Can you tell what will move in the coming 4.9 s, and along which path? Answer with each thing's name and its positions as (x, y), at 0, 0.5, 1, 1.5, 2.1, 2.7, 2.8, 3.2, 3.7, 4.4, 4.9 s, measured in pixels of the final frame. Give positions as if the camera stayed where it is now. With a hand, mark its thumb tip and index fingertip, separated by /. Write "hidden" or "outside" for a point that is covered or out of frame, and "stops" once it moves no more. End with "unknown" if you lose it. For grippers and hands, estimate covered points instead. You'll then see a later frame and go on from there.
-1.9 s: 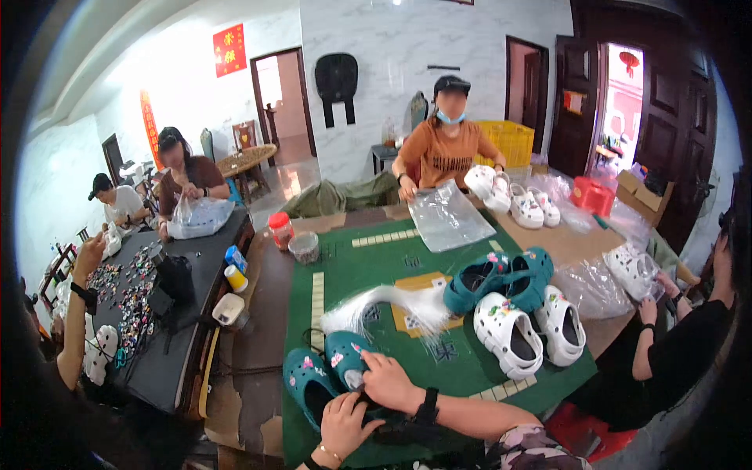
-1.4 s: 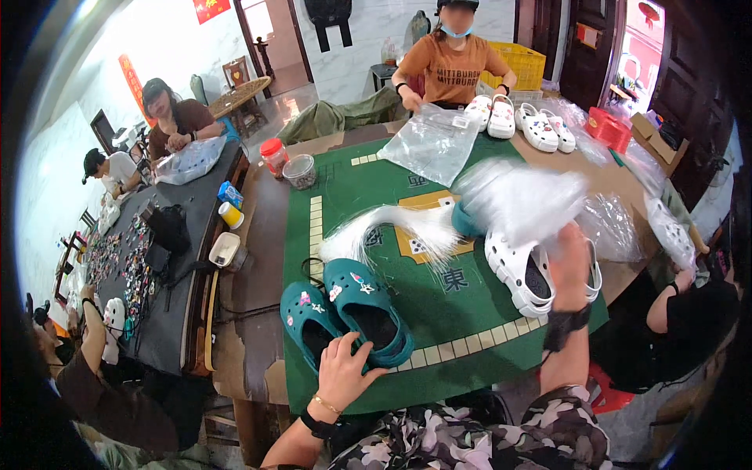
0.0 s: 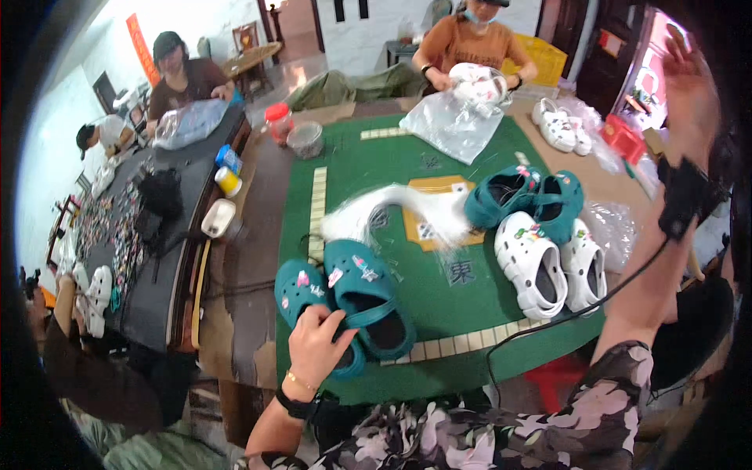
teal clog with charms: (308, 308) (294, 308) (293, 313) (289, 311) (291, 321) stops
teal clog with charms: (369, 298) (357, 300) (363, 320) (363, 320) (362, 313) stops
thin white plastic tie: hidden hidden hidden hidden (429, 230) (380, 294) (381, 309) (376, 278) (373, 379) (361, 384) (326, 358)
left hand: (347, 334)/(338, 320) (332, 314)/(332, 303) (348, 349)/(339, 328) (350, 338)/(346, 327) (366, 330)/(372, 295) (372, 287)/(385, 295) (377, 288)/(384, 300) (393, 311)/(394, 323) (367, 398)/(357, 397) (346, 394)/(347, 376) (279, 357)/(265, 342)
right hand: (663, 53)/(654, 34) (418, 240)/(416, 236) (407, 228)/(412, 225) (412, 227)/(414, 228) (428, 207)/(427, 212) (391, 309)/(394, 306) (389, 327)/(390, 321) (374, 260)/(360, 248) (411, 249)/(395, 234) (379, 388)/(366, 388) (395, 377)/(391, 379)

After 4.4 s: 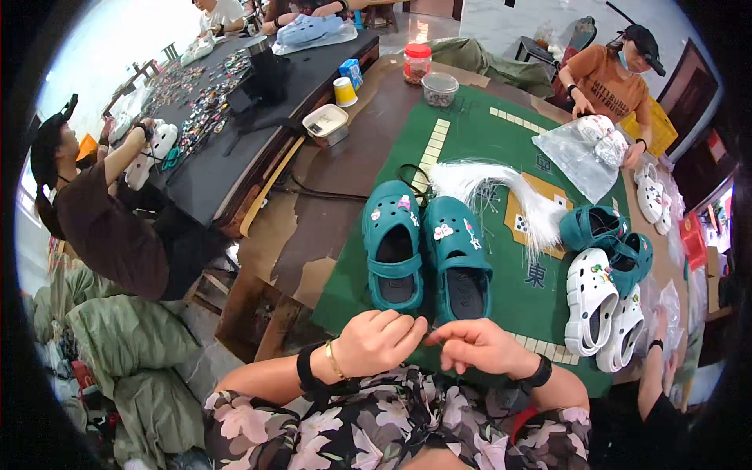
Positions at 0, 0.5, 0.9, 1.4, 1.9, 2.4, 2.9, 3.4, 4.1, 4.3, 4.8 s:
thin white plastic tie: (428, 334) (414, 293) (442, 315) (425, 298) (413, 281) (446, 287) (449, 282) (467, 273) (468, 239) (469, 240) (463, 247)
left hand: (406, 338)/(420, 320) (361, 271)/(357, 249) (357, 266)/(355, 253) (388, 265)/(381, 259) (403, 245)/(408, 252) (457, 248)/(452, 249) (470, 264)/(462, 271) (461, 238)/(463, 249) (452, 250)/(453, 259) (453, 248)/(454, 255) (453, 256)/(448, 259)
right hand: (444, 345)/(428, 340) (467, 341)/(460, 342) (482, 359)/(477, 362) (454, 332)/(450, 331) (437, 322)/(439, 316) (452, 333)/(446, 323) (438, 321)/(431, 310) (478, 289)/(481, 271) (497, 224)/(487, 216) (501, 224)/(491, 220) (483, 244)/(473, 245)

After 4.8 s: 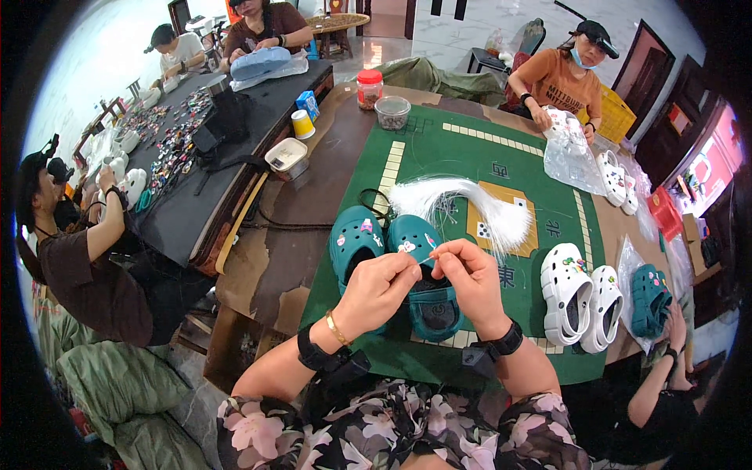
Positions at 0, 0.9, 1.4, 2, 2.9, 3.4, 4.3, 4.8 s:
teal clog with charms: (357, 256) (357, 256) (357, 256) (357, 256) (357, 256) (357, 256) (515, 326) (630, 271)
teal clog with charms: (424, 277) (424, 277) (424, 277) (424, 277) (424, 277) (424, 277) (440, 265) (620, 228)
thin white plastic tie: (425, 261) (429, 268) (426, 269) (422, 281) (419, 286) hidden hidden hidden
right hand: (443, 256)/(434, 258) (445, 264)/(435, 264) (436, 268)/(429, 267) (429, 281)/(429, 279) (426, 287)/(426, 284) (451, 268)/(463, 239) (512, 255)/(507, 233) (645, 249)/(647, 241)

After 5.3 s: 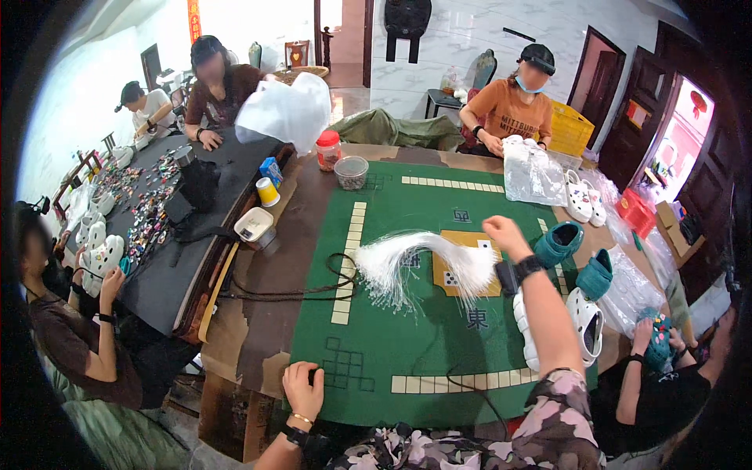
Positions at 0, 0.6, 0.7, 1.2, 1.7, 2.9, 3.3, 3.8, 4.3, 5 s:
light blue clog with charms: hidden (291, 213) (291, 213) (291, 213) (291, 213) (306, 238) (303, 370) (304, 368) (331, 372) (343, 346)
light blue clog with charms: hidden (329, 225) (329, 225) (329, 225) (329, 225) (329, 225) (329, 225) (313, 292) (380, 362) (392, 359)
clear plastic bag: (286, 112) (286, 112) (286, 112) (286, 112) (286, 112) (582, 208) (643, 320) (643, 320) (643, 320) hidden
thin white plastic tie: hidden hidden hidden hidden hidden hidden hidden (328, 334) (386, 377) hidden
left hand: (320, 372)/(314, 369) (327, 373)/(322, 371) (327, 373)/(322, 371) (326, 375)/(320, 372) (323, 376)/(319, 372) (253, 259)/(255, 238) (255, 333)/(250, 310) (320, 397)/(283, 368) (312, 396)/(308, 365) (360, 389)/(354, 385)
right hand: (484, 227)/(484, 225) (441, 230)/(446, 228) (450, 217)/(454, 211) (515, 146)/(516, 132) (398, 217)/(402, 202) (635, 198)/(629, 186) (542, 242)/(550, 229) (344, 303)/(340, 290) (456, 381)/(449, 384) (424, 375)/(423, 358)

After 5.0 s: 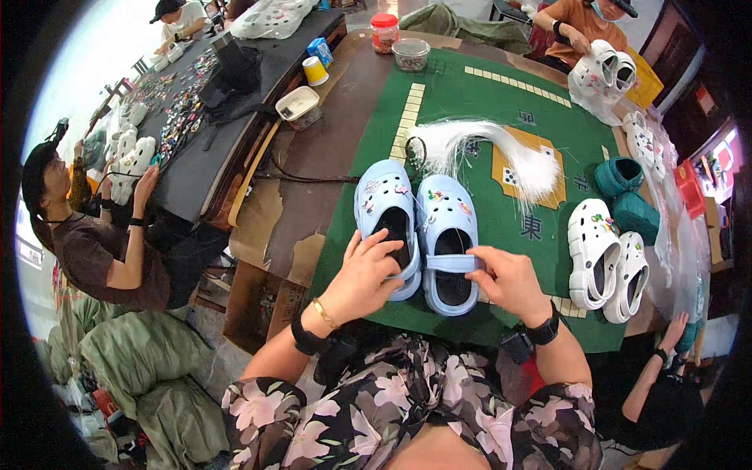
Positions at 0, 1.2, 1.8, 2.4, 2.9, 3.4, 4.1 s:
thin white plastic tie: hidden (420, 259) (416, 249) (414, 253) (415, 249) (422, 241) (442, 265)
left hand: (399, 281)/(393, 275) (413, 251)/(411, 245) (405, 237)/(395, 252) (406, 247)/(394, 251) (409, 236)/(409, 242) (397, 194)/(409, 206) (452, 231)/(446, 230)
right hand: (470, 276)/(473, 255) (426, 264)/(431, 264) (424, 261)/(431, 266) (421, 262)/(428, 264) (417, 264)/(425, 266) (450, 289)/(449, 281) (447, 321)/(439, 309)

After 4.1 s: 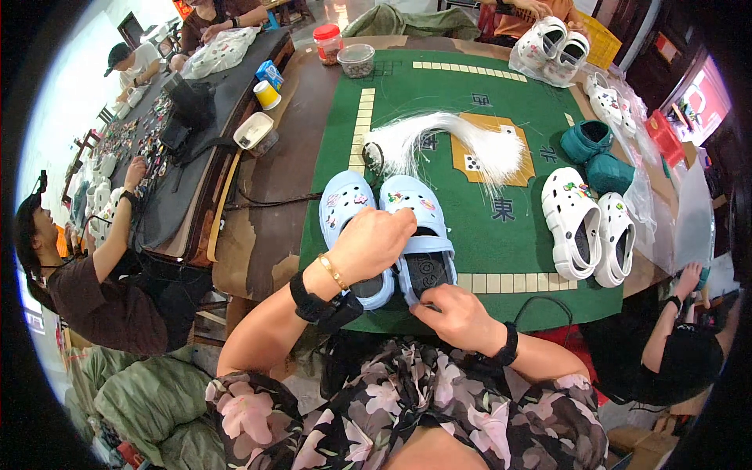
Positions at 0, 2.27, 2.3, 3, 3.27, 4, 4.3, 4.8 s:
thin white plastic tie: (412, 264) (422, 222) (422, 222) (409, 228) (409, 228) (409, 233) (407, 231) (406, 240)
left hand: (415, 230)/(409, 230) (414, 229)/(414, 216) (413, 230)/(413, 219) (400, 225)/(400, 226) (401, 227)/(401, 226) (403, 235)/(399, 234) (403, 236)/(399, 236) (404, 243)/(400, 239)
right hand: (430, 319)/(419, 309) (428, 227)/(426, 222) (427, 227)/(425, 223) (417, 234)/(417, 229) (418, 234)/(418, 228) (414, 238)/(418, 234) (414, 238)/(418, 236) (412, 244)/(413, 240)

